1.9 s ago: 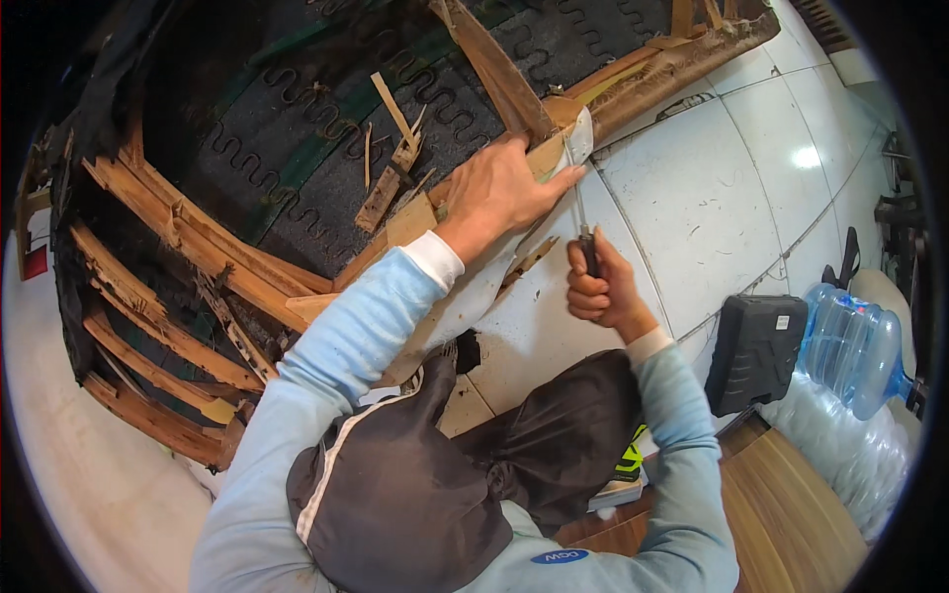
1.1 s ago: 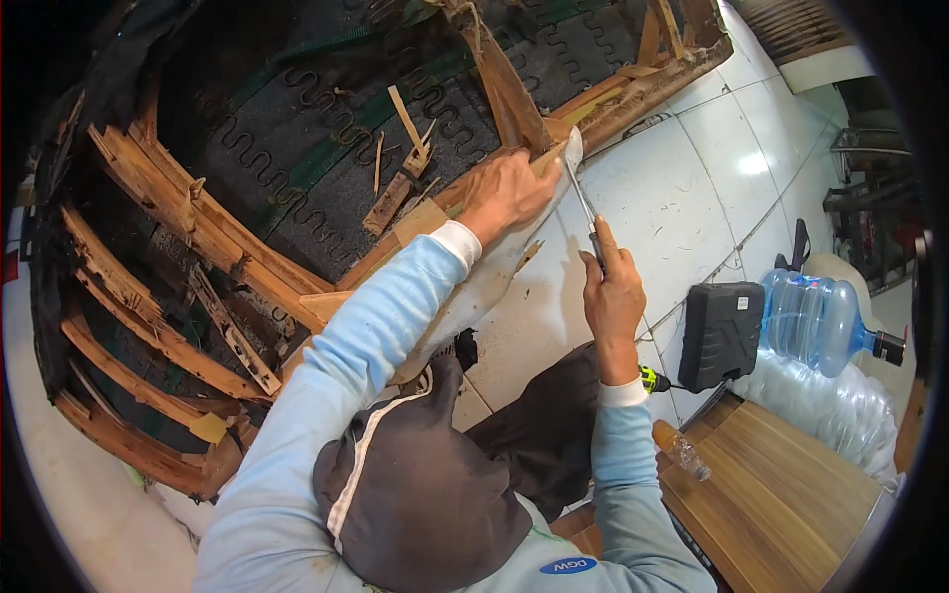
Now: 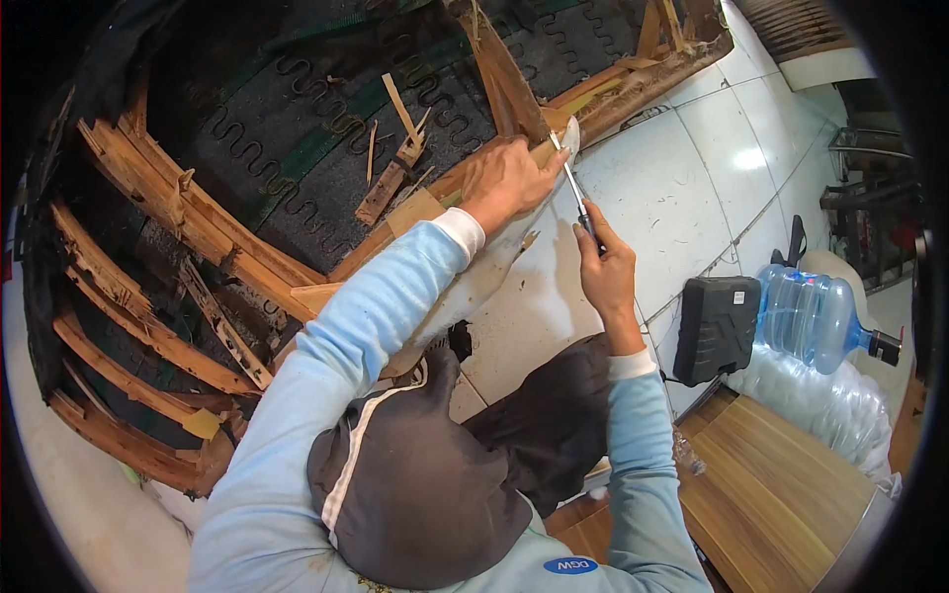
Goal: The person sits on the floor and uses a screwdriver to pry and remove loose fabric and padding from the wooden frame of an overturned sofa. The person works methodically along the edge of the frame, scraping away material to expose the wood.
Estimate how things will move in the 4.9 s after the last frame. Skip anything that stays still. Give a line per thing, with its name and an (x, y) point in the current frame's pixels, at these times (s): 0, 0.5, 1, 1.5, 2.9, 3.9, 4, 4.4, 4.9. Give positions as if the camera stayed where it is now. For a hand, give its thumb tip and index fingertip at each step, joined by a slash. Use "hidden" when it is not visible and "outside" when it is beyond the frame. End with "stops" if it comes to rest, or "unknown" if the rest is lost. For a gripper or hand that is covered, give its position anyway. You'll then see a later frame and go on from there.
black-handled screwdriver: (581, 211) (565, 220) (603, 217) (591, 182) (620, 183) (568, 210) (552, 214) (550, 210) (585, 203)
left hand: (564, 155)/(521, 156) (564, 154)/(519, 155) (569, 162)/(520, 156) (571, 157)/(521, 153) (566, 191)/(525, 165) (553, 187)/(515, 160) (546, 187)/(514, 161) (541, 186)/(519, 165) (554, 190)/(521, 162)
right hand: (578, 231)/(585, 199) (572, 223)/(555, 207) (604, 225)/(589, 193) (593, 213)/(598, 178) (632, 193)/(611, 180) (575, 205)/(565, 243) (565, 208)/(551, 247) (560, 211)/(541, 246) (584, 212)/(580, 235)

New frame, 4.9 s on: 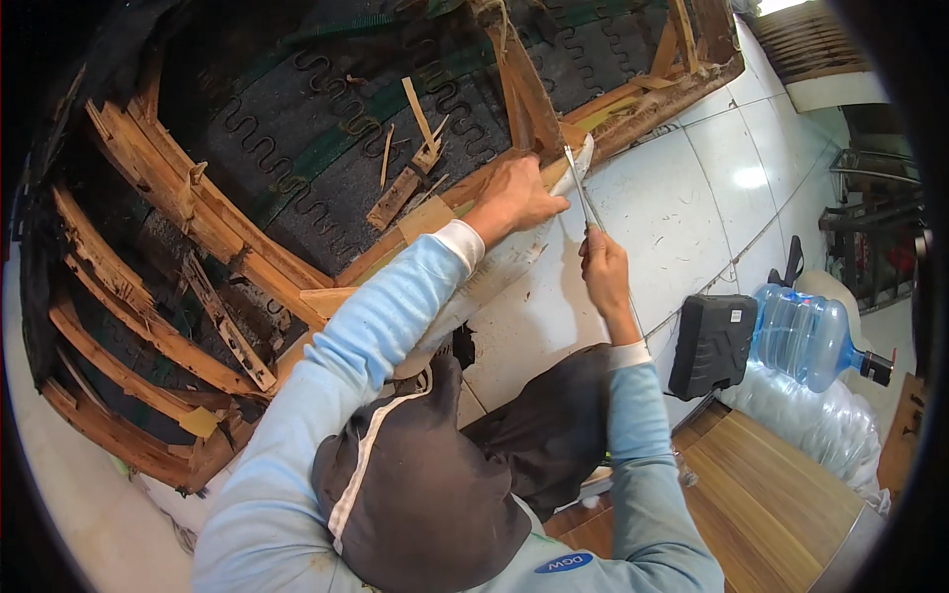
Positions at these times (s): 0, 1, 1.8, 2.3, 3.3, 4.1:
black-handled screwdriver: (587, 216) (606, 201) (592, 320) (619, 306) hidden (498, 300)
brown upholstery fabric with white backing: (492, 276) (479, 278) (251, 464) stops
left hand: (558, 203)/(527, 174) (562, 197)/(527, 173) (566, 235)/(566, 208) (492, 319)/(513, 298) (507, 309)/(507, 277) (261, 383)/(246, 396)
right hand: (587, 225)/(580, 248) (575, 203)/(581, 226) (586, 332)/(591, 335) (603, 322)/(599, 318) (633, 352)/(643, 353) (496, 322)/(500, 313)

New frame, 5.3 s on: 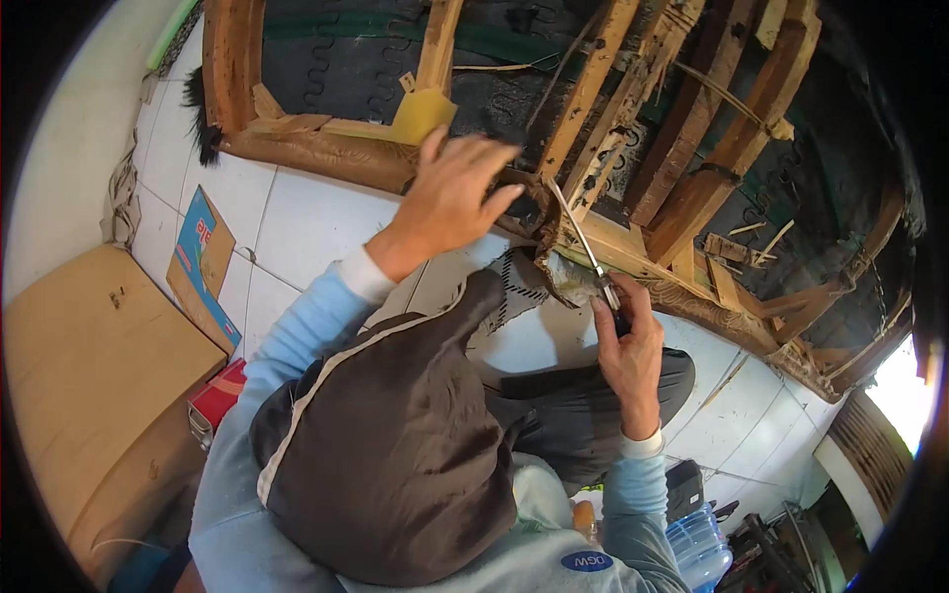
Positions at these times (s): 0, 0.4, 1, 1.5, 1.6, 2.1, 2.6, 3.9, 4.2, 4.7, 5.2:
black-handled screwdriver: (601, 274) (635, 252) (648, 231) (649, 227) (649, 226) (645, 211) (617, 250) (650, 213) (653, 198) (649, 199) (644, 203)
left hand: (512, 185)/(513, 149) (529, 199)/(526, 161) (540, 203)/(523, 166) (542, 205)/(520, 169) (541, 204)/(519, 170) (538, 203)/(520, 168) (531, 211)/(521, 164) (387, 93)/(354, 62) (316, 100)/(260, 112) (320, 96)/(281, 101) (324, 95)/(289, 95)
right hand: (597, 303)/(614, 278) (643, 275)/(649, 248) (666, 256)/(663, 223) (666, 250)/(664, 219) (665, 249)/(663, 218) (683, 232)/(663, 193) (630, 243)/(633, 292) (665, 233)/(663, 200) (675, 213)/(664, 180) (666, 216)/(655, 182) (660, 214)/(654, 198)

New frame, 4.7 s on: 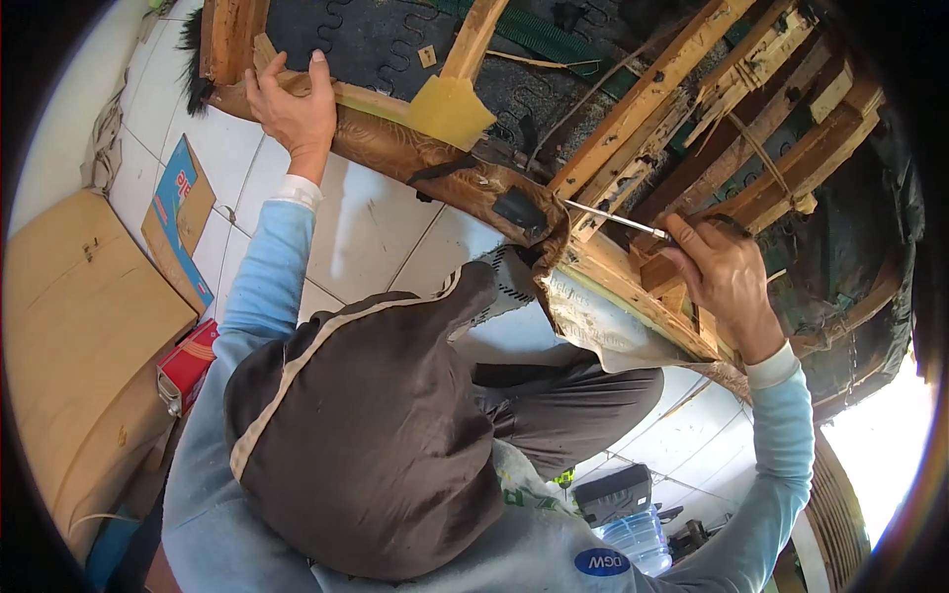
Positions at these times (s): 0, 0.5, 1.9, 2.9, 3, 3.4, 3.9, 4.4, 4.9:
black-handled screwdriver: (657, 233) (651, 235) (584, 287) (649, 253) (643, 254) (627, 265) (605, 276) (635, 257) (560, 238)
brown upholstery fabric with white backing: (608, 326) (608, 326) (608, 326) (608, 326) (608, 326) (608, 326) (608, 326) (584, 340) (595, 355)
left hand: (327, 55)/(282, 55) (331, 55)/(292, 49) (562, 208)/(532, 194) (426, 69)/(406, 27) (421, 69)/(405, 30) (430, 68)/(412, 34) (433, 67)/(417, 35) (536, 204)/(539, 185) (473, 252)/(485, 250)
right hand: (669, 253)/(667, 218) (664, 251)/(661, 230) (583, 310)/(596, 293) (656, 271)/(671, 256) (651, 272)/(665, 259) (631, 280)/(639, 273) (612, 280)/(603, 302) (599, 274)/(617, 273) (527, 254)/(544, 256)

